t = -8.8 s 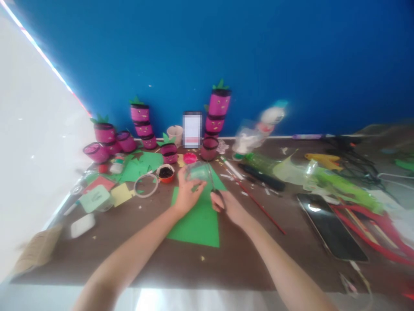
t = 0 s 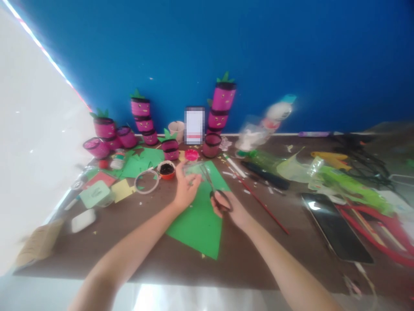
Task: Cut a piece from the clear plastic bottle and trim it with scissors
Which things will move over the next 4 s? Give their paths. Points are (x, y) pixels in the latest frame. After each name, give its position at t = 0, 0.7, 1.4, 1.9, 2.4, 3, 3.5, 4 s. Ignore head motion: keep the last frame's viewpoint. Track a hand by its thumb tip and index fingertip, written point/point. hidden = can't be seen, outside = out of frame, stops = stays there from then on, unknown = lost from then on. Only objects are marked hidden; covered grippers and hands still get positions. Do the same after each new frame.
right hand: (213, 191)/(214, 206) (211, 192)/(217, 207) (205, 198)/(219, 208) stops

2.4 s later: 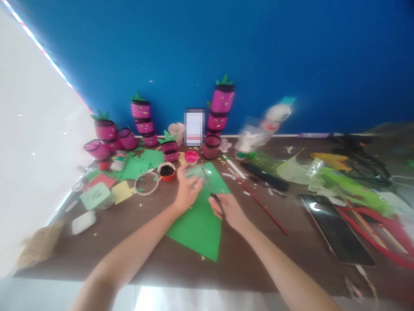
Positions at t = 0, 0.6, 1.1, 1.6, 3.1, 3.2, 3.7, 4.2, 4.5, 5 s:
clear plastic bottle piece: (195, 175) (195, 174) (196, 175) hidden (195, 172) (195, 172) (201, 178) (206, 185) (204, 185) (202, 183)
black-handled scissors: (213, 194) (214, 193) (213, 193) (213, 192) (215, 192) (213, 192) (239, 194) (229, 196) stops
right hand: (206, 198)/(218, 209) (206, 199)/(222, 209) (206, 197)/(217, 209) (206, 198)/(220, 209) (207, 197)/(223, 209) (207, 197)/(221, 209) (241, 195)/(244, 204) (232, 196)/(238, 211) (229, 196)/(249, 206) (230, 201)/(248, 210)

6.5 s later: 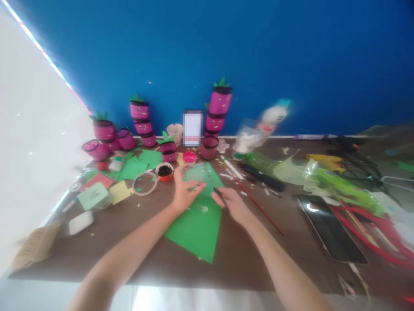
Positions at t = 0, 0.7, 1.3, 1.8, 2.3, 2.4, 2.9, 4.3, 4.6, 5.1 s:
left hand: (203, 183)/(201, 184) (206, 187)/(204, 186) (205, 187)/(205, 186) (204, 186)/(204, 184) (205, 184)/(204, 182) (203, 182)/(203, 181) (195, 174)/(198, 180) (200, 178)/(204, 182) stops

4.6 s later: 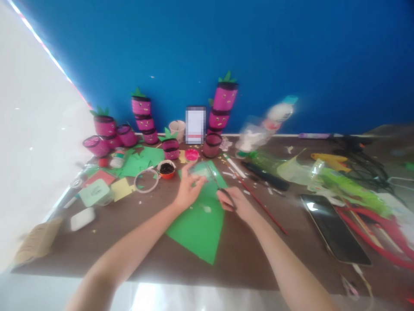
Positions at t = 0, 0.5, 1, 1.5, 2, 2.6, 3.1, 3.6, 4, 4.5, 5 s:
right hand: (215, 192)/(229, 203) (213, 193)/(226, 203) (211, 197)/(219, 203) (210, 197)/(217, 202) (210, 195)/(221, 203) (211, 193)/(225, 203) (212, 192)/(223, 202) (208, 198)/(221, 204) (210, 197)/(224, 204) (208, 196)/(221, 205) (208, 194)/(221, 205)

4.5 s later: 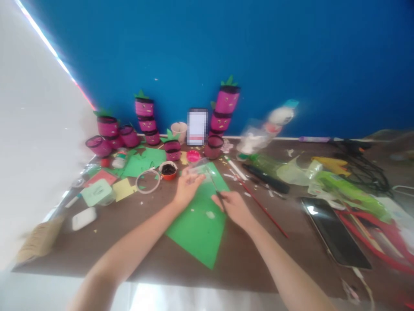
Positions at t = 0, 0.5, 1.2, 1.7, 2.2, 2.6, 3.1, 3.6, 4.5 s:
clear plastic bottle piece: (201, 171) (200, 171) (200, 172) (202, 176) (203, 180) (204, 184) (205, 184) (204, 183) (194, 171)
black-handled scissors: (217, 192) (217, 191) (218, 192) (220, 195) (232, 195) (229, 197) (228, 197) (228, 198) (235, 188)
right hand: (209, 198)/(222, 206) (210, 195)/(222, 207) (210, 195)/(223, 207) (214, 202)/(227, 210) (231, 197)/(243, 211) (228, 201)/(240, 213) (228, 198)/(247, 210) (226, 204)/(248, 214) (224, 190)/(233, 200)

